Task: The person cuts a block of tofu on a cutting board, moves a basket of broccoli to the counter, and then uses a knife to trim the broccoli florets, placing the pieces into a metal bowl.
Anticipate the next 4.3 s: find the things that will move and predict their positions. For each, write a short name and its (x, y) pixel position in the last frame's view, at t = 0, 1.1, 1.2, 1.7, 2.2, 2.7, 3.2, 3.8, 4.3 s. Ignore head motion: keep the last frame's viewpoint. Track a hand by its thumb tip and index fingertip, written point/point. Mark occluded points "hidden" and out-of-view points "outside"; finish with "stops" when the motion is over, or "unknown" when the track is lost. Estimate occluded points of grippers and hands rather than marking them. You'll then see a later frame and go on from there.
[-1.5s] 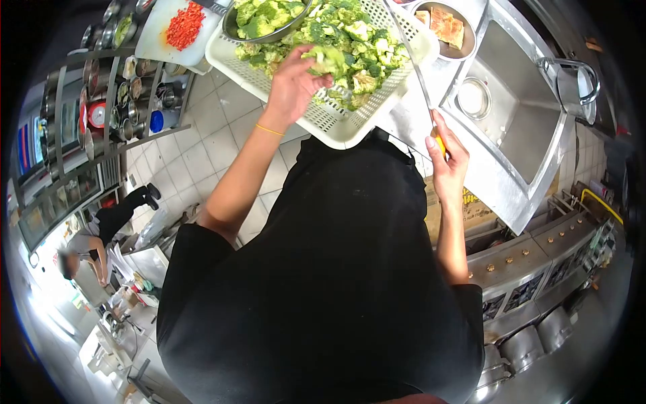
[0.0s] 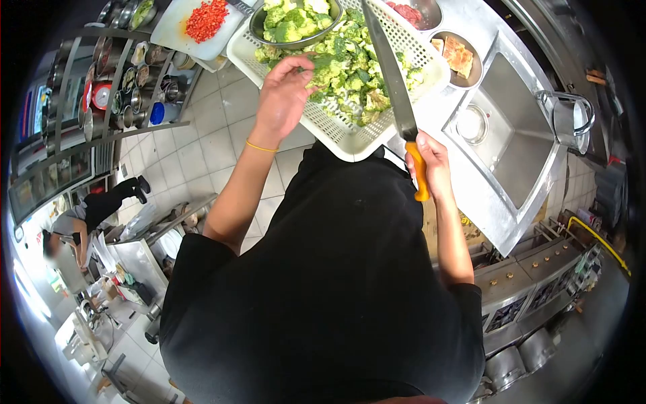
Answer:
long knife with yellow handle: (397, 91) (377, 85) (373, 81) (378, 93) (410, 124) (425, 143) (429, 129) (433, 127) (415, 90)
broccoli floret: (321, 65) (335, 74) (328, 71) (336, 77) (284, 13) hidden hidden hidden hidden
broccoli floret: hidden hidden hidden hidden hidden hidden (363, 80) (342, 57) (374, 58)
left hand: (309, 72)/(309, 52) (325, 81)/(320, 65) (329, 81)/(319, 62) (336, 85)/(328, 67) (290, 8)/outside (331, 65)/(347, 49) (341, 75)/(356, 63) (341, 65)/(341, 33) (344, 60)/(362, 37)
right hand: (420, 134)/(407, 127) (405, 130)/(407, 111) (404, 130)/(406, 109) (406, 136)/(408, 116) (432, 142)/(418, 158) (455, 165)/(444, 179) (453, 155)/(443, 171) (455, 155)/(447, 170) (425, 134)/(425, 115)

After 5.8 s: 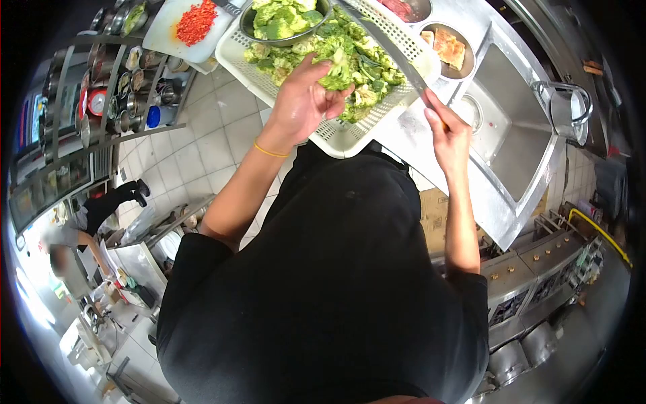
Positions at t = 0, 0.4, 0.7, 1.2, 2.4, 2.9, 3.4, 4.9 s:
long knife with yellow handle: (400, 61) (375, 73) (338, 55) (328, 55) (439, 72) (453, 104) (339, 80) (378, 75)
broccoli floret: (335, 65) (285, 63) (307, 71) (305, 74) hidden hidden hidden hidden
broccoli floret: hidden hidden hidden hidden hidden (335, 56) (318, 50) (315, 88)
left hand: (315, 54)/(338, 57) (269, 45)/(303, 43) (294, 46)/(320, 34) (265, 32)/(326, 26) (313, 25)/(326, 6) (335, 62)/(333, 46) (325, 60)/(331, 49) (309, 72)/(305, 56)
right hand: (421, 109)/(425, 89) (382, 111)/(380, 119) (347, 85)/(357, 83) (346, 91)/(354, 86) (433, 92)/(431, 83) (442, 130)/(442, 122) (392, 111)/(386, 88) (412, 112)/(407, 97)

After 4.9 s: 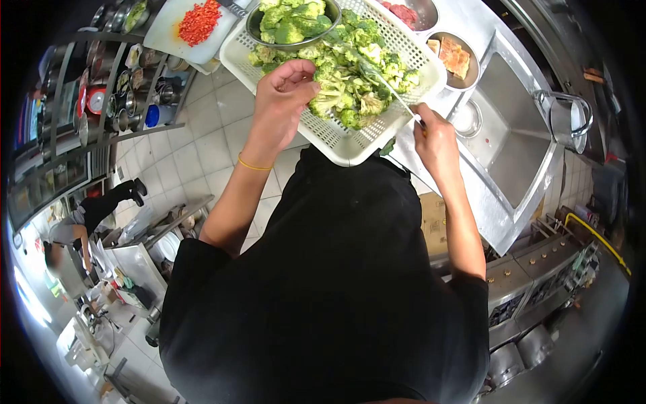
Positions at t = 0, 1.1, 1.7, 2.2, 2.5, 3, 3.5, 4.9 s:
long knife with yellow handle: (386, 85) (444, 111) (434, 107) (434, 125) (425, 116) (370, 73) (460, 98) (363, 79)
broccoli floret: hidden hidden (316, 91) (321, 89) (329, 63) (341, 70) hidden hidden
broccoli floret: hidden hidden hidden hidden hidden hidden (340, 73) (354, 88)
left hand: (320, 81)/(316, 65) (326, 68)/(338, 64) (299, 84)/(319, 73) (314, 90)/(329, 77) (318, 77)/(318, 46) (331, 65)/(339, 60) (338, 77)/(340, 63) (367, 79)/(364, 71)
right hand: (418, 123)/(413, 108) (441, 150)/(443, 141) (434, 142)/(435, 129) (434, 153)/(435, 141) (426, 147)/(428, 135) (411, 120)/(402, 95) (456, 125)/(458, 114) (410, 128)/(405, 102)

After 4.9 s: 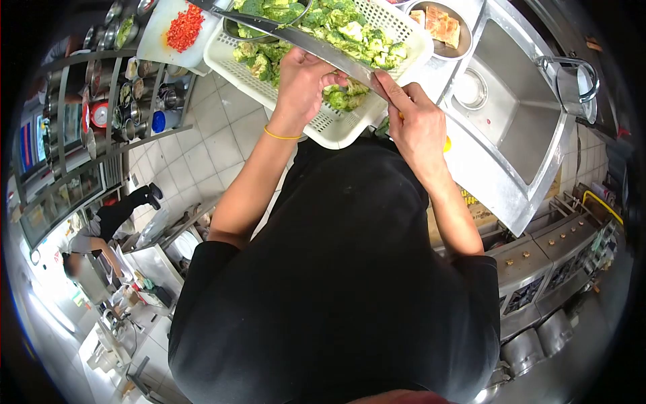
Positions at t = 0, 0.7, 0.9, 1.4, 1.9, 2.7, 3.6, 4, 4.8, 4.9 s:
long knife with yellow handle: (333, 57) (376, 65) (389, 65) (437, 81) (421, 90) (384, 62) (316, 77) (324, 68) (301, 103) (301, 102)
broccoli floret: (325, 67) (241, 3) outside hidden hidden hidden hidden hidden hidden hidden
broccoli floret: hidden hidden hidden hidden (335, 82) (309, 64) (319, 76) (323, 82) (274, 56) (268, 53)
left hand: (337, 56)/(333, 48) (239, 14)/outside (253, 10)/outside (221, 13)/(212, 14) (330, 80)/(333, 68) (312, 74)/(305, 57) (304, 58)/(321, 58) (305, 62)/(317, 60) (306, 91)/(311, 76) (305, 89)/(314, 79)
right hand: (392, 100)/(379, 73) (393, 100)/(387, 89) (404, 103)/(400, 95) (434, 112)/(434, 106) (425, 123)/(425, 114) (402, 110)/(402, 92) (380, 99)/(354, 72) (386, 96)/(367, 70) (363, 90)/(338, 71) (365, 87)/(342, 67)

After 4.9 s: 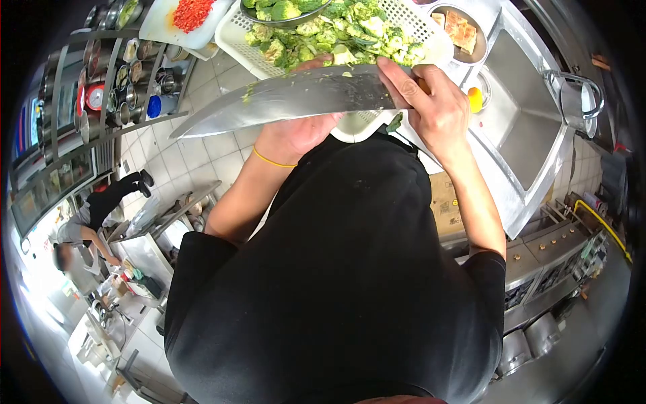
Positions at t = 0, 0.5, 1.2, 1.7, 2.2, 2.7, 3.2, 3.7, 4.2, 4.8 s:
long knife with yellow handle: (331, 91) (406, 65) (418, 88) (427, 90) (424, 88) (406, 66) (362, 53) (413, 46) (330, 63) (310, 36)
broccoli floret: (296, 37) (264, 20) hidden hidden hidden hidden hidden hidden hidden hidden
broccoli floret: hidden hidden hidden hidden hidden (304, 45) (321, 41) (342, 38) (340, 37) (320, 55)
left hand: (335, 78)/(342, 69) (255, 19)/(256, 10) (271, 37)/(271, 25) (275, 28)/(265, 29) (286, 29)/(272, 31) (290, 47)/(291, 30) (369, 60)/(354, 28) (316, 37)/(336, 18) (324, 45)/(330, 20) (307, 36)/(314, 24)
right hand: (396, 83)/(381, 60) (443, 93)/(436, 76) (431, 119)/(427, 111) (436, 121)/(433, 111) (435, 118)/(431, 111) (425, 115)/(425, 97) (427, 100)/(414, 64) (434, 94)/(427, 65) (402, 86)/(383, 58) (378, 69)/(359, 44)

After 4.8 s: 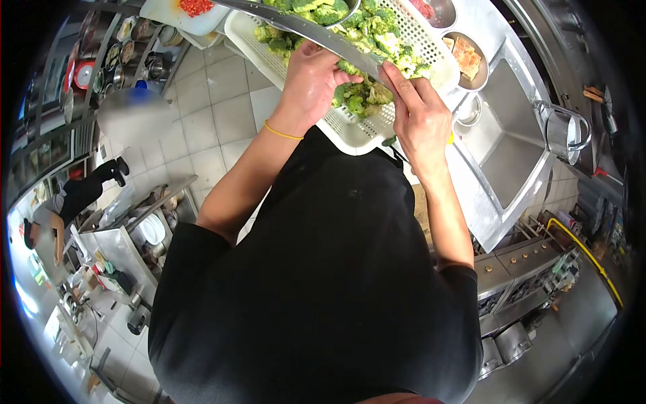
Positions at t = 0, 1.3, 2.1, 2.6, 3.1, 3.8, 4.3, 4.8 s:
long knife with yellow handle: (338, 45) (418, 70) (366, 57) (325, 52) (394, 77) (425, 107) (335, 50) (438, 127)
metal bowl of broccoli florets: (315, 7) outside (67, 67) (65, 77) (59, 78) stops
white plastic basket of broccoli: (346, 61) (346, 61) (343, 33) (310, 23) (342, 44) (337, 49) stops
broccoli floret: hidden hidden hidden hidden hidden outside (375, 42) hidden
left hand: (339, 45)/(347, 35) (269, 11)/(270, 12) (67, 79)/(70, 77) (76, 80)/(75, 80) (159, 1)/outside outside (323, 12)/(346, 5) (342, 66)/(357, 50)
right hand: (398, 90)/(388, 64) (425, 110)/(426, 100) (309, 100)/(333, 83) (297, 91)/(329, 78) (375, 121)/(396, 108) (405, 156)/(417, 143) (358, 104)/(360, 78) (419, 150)/(424, 143)

